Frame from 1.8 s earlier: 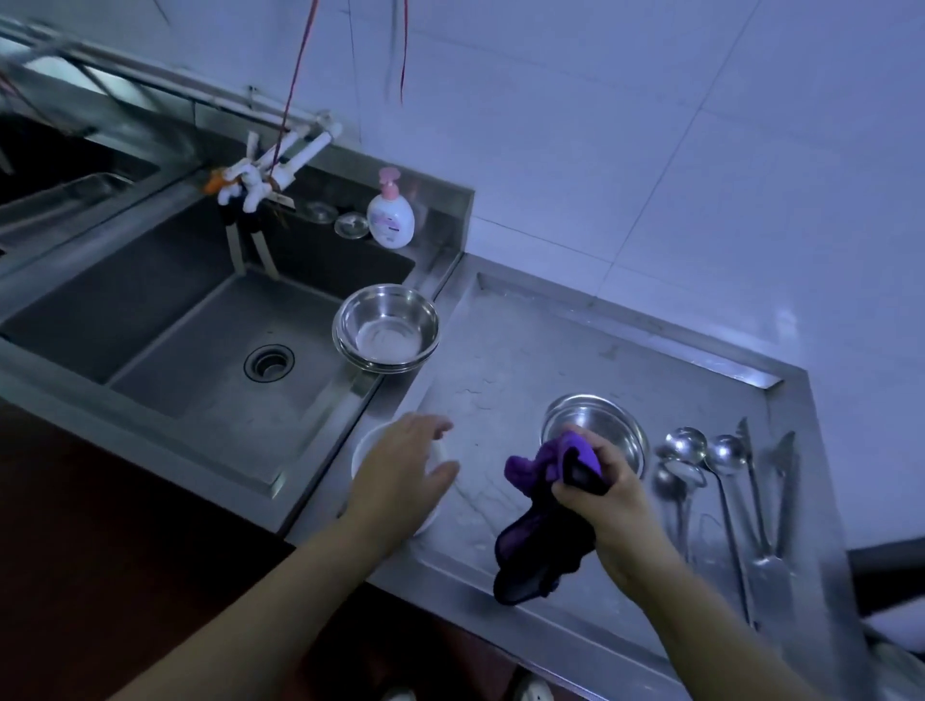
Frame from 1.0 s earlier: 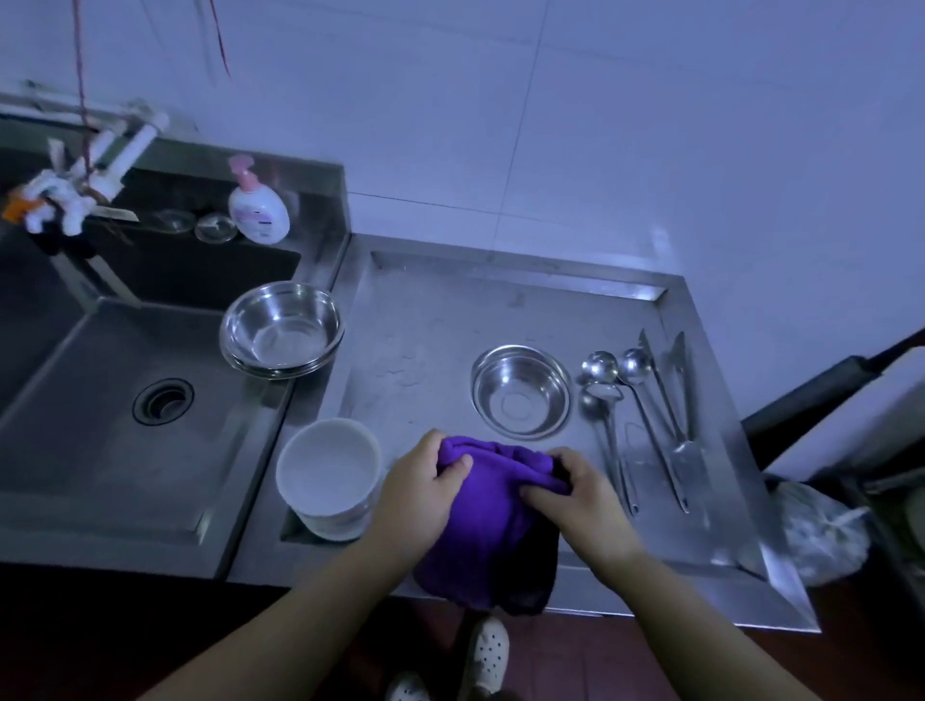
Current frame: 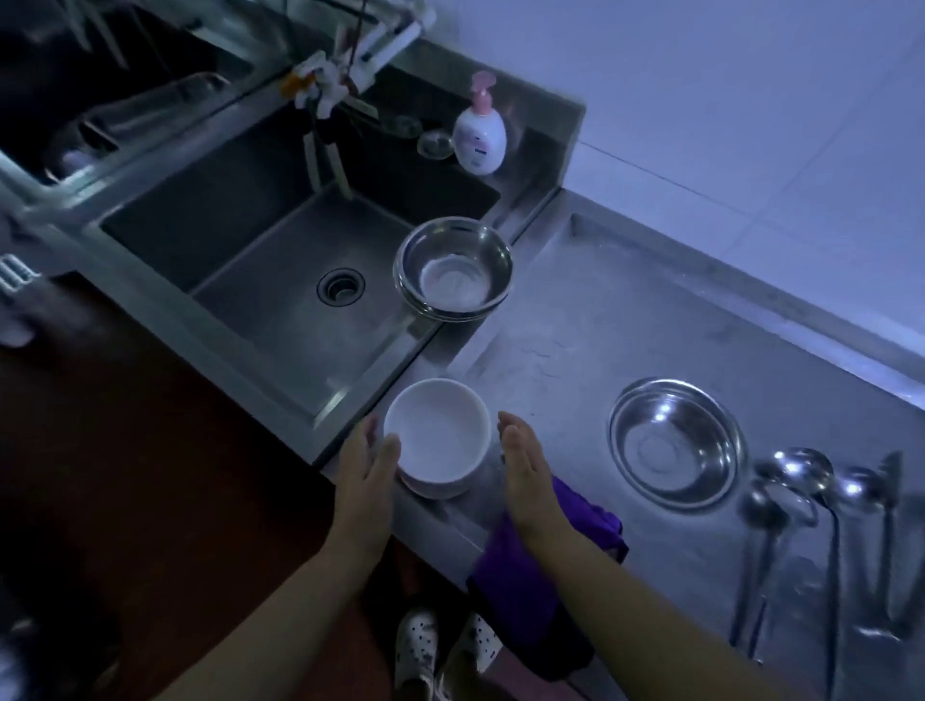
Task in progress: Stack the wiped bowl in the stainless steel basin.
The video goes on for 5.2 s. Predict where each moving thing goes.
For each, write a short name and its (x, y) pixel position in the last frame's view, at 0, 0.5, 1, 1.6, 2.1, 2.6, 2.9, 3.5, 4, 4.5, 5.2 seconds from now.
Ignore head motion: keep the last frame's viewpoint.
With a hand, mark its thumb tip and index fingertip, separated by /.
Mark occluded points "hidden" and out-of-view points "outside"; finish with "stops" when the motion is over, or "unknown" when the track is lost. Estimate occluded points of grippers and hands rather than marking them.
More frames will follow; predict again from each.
small stack of white ceramic bowls: (437, 429) (435, 430) (432, 432) (444, 257) (455, 258) (451, 271) (451, 267) (450, 255) (440, 271) stops
small stack of white ceramic bowls: (438, 489) (438, 489) (438, 489) (438, 489) (438, 489) (438, 489) (438, 489) (438, 489) (446, 463) (444, 459) (459, 238)
left hand: (402, 431)/(392, 414) (423, 438)/(415, 408) (402, 443)/(375, 413) (410, 258)/(411, 246) (412, 225)/(414, 231) (416, 224)/(420, 230) (418, 225)/(416, 235) (414, 219)/(412, 222) (419, 392)/(403, 396) (399, 427)/(396, 440) (405, 203)/(407, 214)
right hand: (503, 430)/(494, 416) (473, 415)/(454, 402) (473, 413)/(459, 396) (478, 256)/(482, 248) (474, 261)/(490, 248) (482, 277)/(487, 262) (476, 264)/(497, 241) (486, 265)/(483, 249) (483, 413)/(486, 408) (466, 444)/(464, 446) (484, 226)/(476, 244)

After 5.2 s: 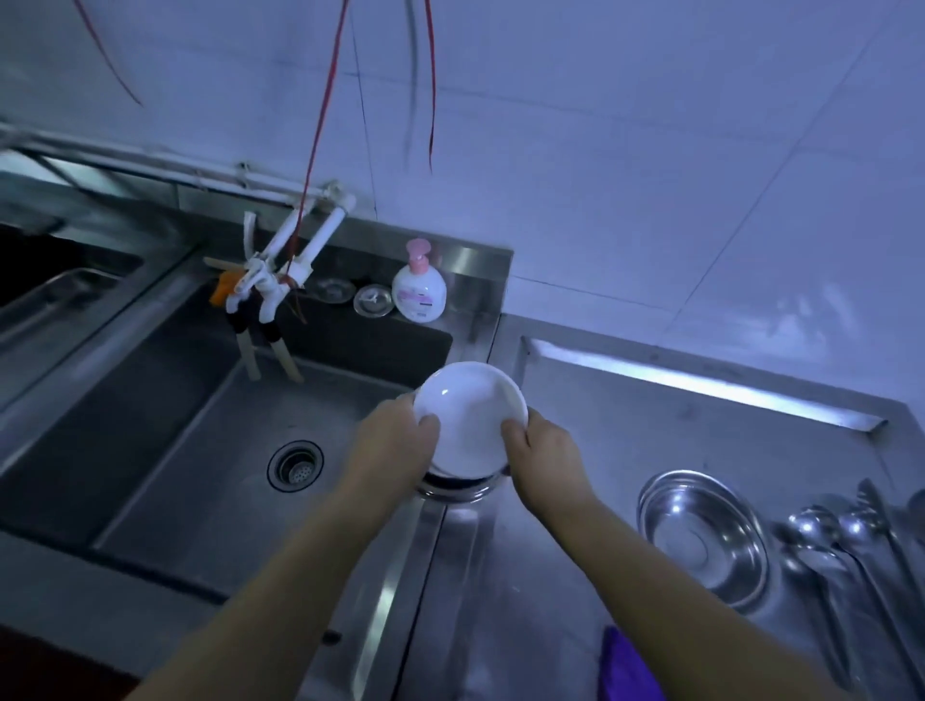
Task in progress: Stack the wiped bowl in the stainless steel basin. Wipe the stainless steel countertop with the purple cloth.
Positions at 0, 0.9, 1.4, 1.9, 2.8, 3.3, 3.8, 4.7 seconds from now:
purple cloth: (629, 671) (629, 671) (629, 671) (629, 671) (629, 671) outside (642, 681) (492, 585)
small stack of white ceramic bowls: (470, 419) (452, 403) stops
left hand: (421, 414)/(420, 419) (405, 396)/(402, 405) (411, 394)/(406, 395) (409, 394)/(401, 397) (532, 499)/(535, 489) (643, 651)/(634, 600) (570, 640)/(565, 649) (422, 680)/(415, 656)
right hand: (512, 417)/(502, 432) (479, 393)/(480, 422) (481, 385)/(481, 405) (476, 382)/(477, 409) (624, 535)/(623, 564) (695, 696)/(707, 657) (643, 609)/(628, 574) (460, 616)/(447, 560)

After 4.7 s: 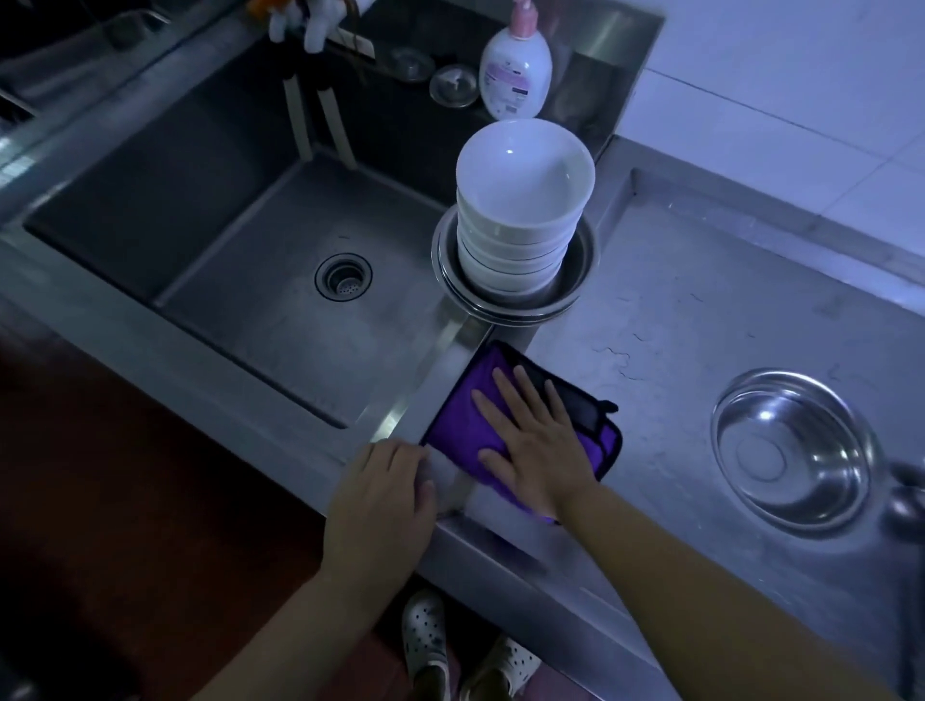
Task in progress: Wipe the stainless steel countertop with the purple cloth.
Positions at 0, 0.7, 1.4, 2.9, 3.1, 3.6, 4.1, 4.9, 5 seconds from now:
purple cloth: (523, 426) (514, 496) (599, 357) (752, 276) (712, 319) (658, 462) (648, 445) (711, 232) (750, 244)
left hand: (424, 487)/(422, 464) (389, 474)/(399, 452) (541, 458)/(545, 418) (597, 397)/(589, 333) (601, 399)/(588, 335) (543, 454)/(547, 421) (572, 425)/(566, 383) (676, 359)/(674, 297) (672, 355)/(672, 299)
right hand: (480, 447)/(479, 391) (463, 521)/(486, 460) (540, 378)/(563, 331) (690, 290)/(709, 256) (655, 332)/(664, 294) (601, 503)/(595, 447) (581, 483)/(570, 426) (653, 246)/(657, 212) (689, 258)/(693, 223)

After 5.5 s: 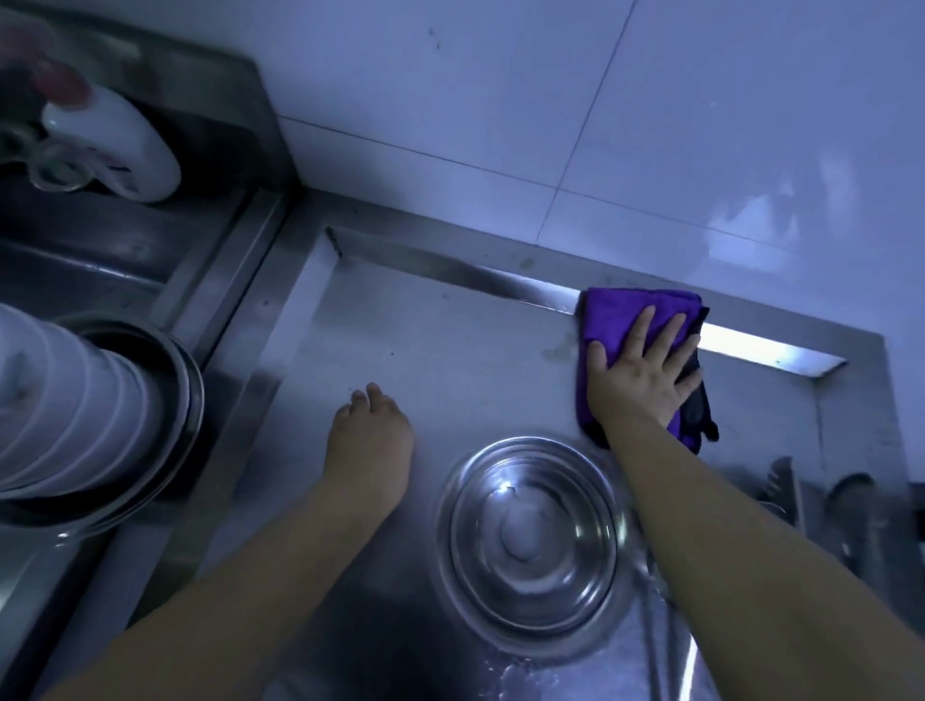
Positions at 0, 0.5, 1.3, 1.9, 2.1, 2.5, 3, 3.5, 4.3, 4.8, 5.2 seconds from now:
purple cloth: (642, 361) (508, 414) (327, 516) (327, 516) (327, 516) (327, 516) (327, 516) (327, 516) (350, 497) (268, 508) outside
small stack of white ceramic bowls: (113, 426) (113, 426) (113, 426) (115, 458) (119, 456) (160, 437) (294, 373) (354, 334) (354, 309) stops
small stack of white ceramic bowls: (29, 397) (29, 397) (29, 397) (13, 371) (24, 369) (87, 347) (268, 284) (347, 254) (338, 244) stops
nested stainless steel basins: (144, 448) (144, 448) (144, 448) (148, 473) (150, 472) (184, 456) (304, 394) (357, 358) (353, 336) stops
left hand: (388, 453)/(377, 386) (365, 501)/(356, 439) outside outside outside (7, 437)/(20, 403) (190, 351)/(201, 333) (276, 308)/(289, 298) (196, 344)/(219, 315) (149, 441)/(170, 408) (190, 528)/(209, 493)
right hand: (594, 344)/(649, 315) (461, 408)/(493, 356) (200, 460)/(227, 423) (163, 410)/(176, 423) (178, 411)/(185, 421) (229, 397)/(235, 408) (370, 346)/(372, 352) (425, 320)/(426, 327) (346, 504)/(357, 474) (198, 503)/(243, 438) outside/(168, 695)

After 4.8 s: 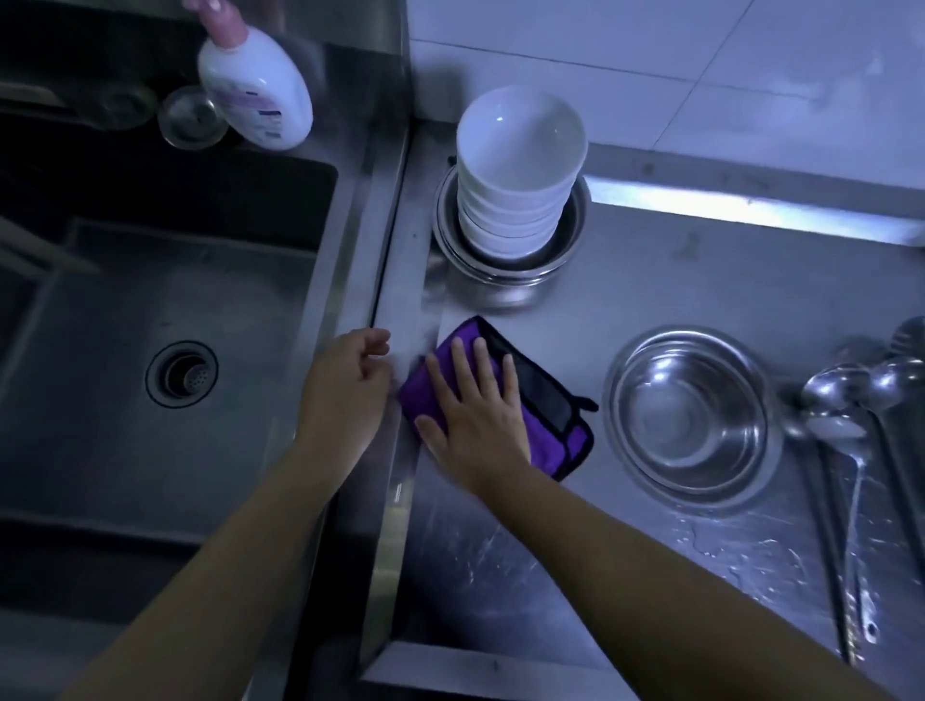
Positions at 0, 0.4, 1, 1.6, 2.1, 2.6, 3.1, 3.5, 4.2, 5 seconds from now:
purple cloth: (496, 405) (520, 579) (774, 589) (643, 677) outside outside outside outside stops
pair of steel ladles: (847, 506) (847, 506) (847, 506) (847, 506) (847, 506) (847, 506) (817, 503) (832, 462) (823, 426) (808, 426)
steel ladle and tongs: (893, 419) (893, 419) (893, 419) (893, 419) (893, 419) (893, 419) (893, 419) (893, 419) (897, 429) (918, 428)
left hand: (375, 362)/(388, 332) (439, 427)/(441, 399) (564, 604)/(555, 541) (422, 641)/(415, 602) (459, 639)/(456, 602) (648, 650)/(656, 606) (765, 612)/(762, 594) (838, 561)/(824, 534) (861, 515)/(836, 494) (809, 502)/(814, 487)
right hand: (419, 413)/(435, 357) (457, 624)/(435, 564) (705, 571)/(694, 506) (562, 691)/(550, 609) outside/(507, 691) outside outside/(883, 684) outside outside outside

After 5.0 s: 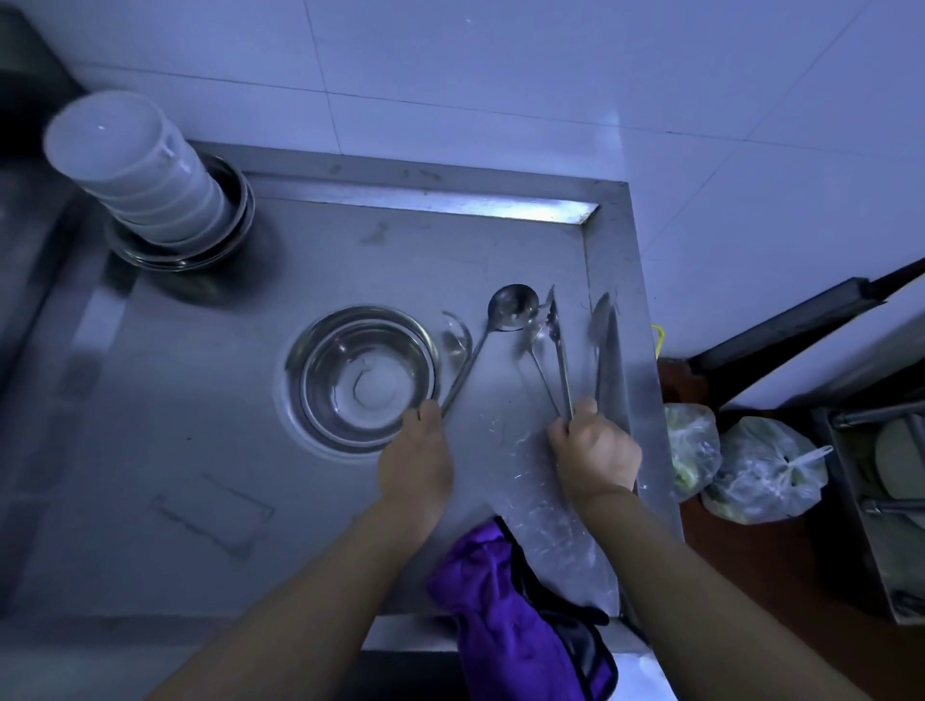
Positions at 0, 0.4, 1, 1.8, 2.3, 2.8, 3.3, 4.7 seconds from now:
purple cloth: (517, 619) (517, 619) (517, 619) (517, 619) (517, 619) (496, 574) (511, 369) (338, 245)
pair of steel ladles: (460, 373) (403, 383) (110, 447) (118, 421) (109, 419) (96, 430) stops
steel ladle and tongs: (568, 369) (503, 363) (210, 411) (181, 387) (175, 406) stops
left hand: (422, 433)/(430, 420) (348, 456)/(352, 452) (32, 551)/(43, 544) (51, 490)/(40, 484) (104, 512)/(96, 480) (298, 502)/(298, 445) (336, 480)/(319, 374) (312, 389)/(310, 332)
right hand: (570, 418)/(583, 422) (501, 426)/(515, 439) (186, 481)/(210, 478) (117, 451)/(149, 451) (274, 542)/(264, 520) (422, 580)/(411, 530) (456, 376)/(440, 349) (289, 251)/(280, 226)

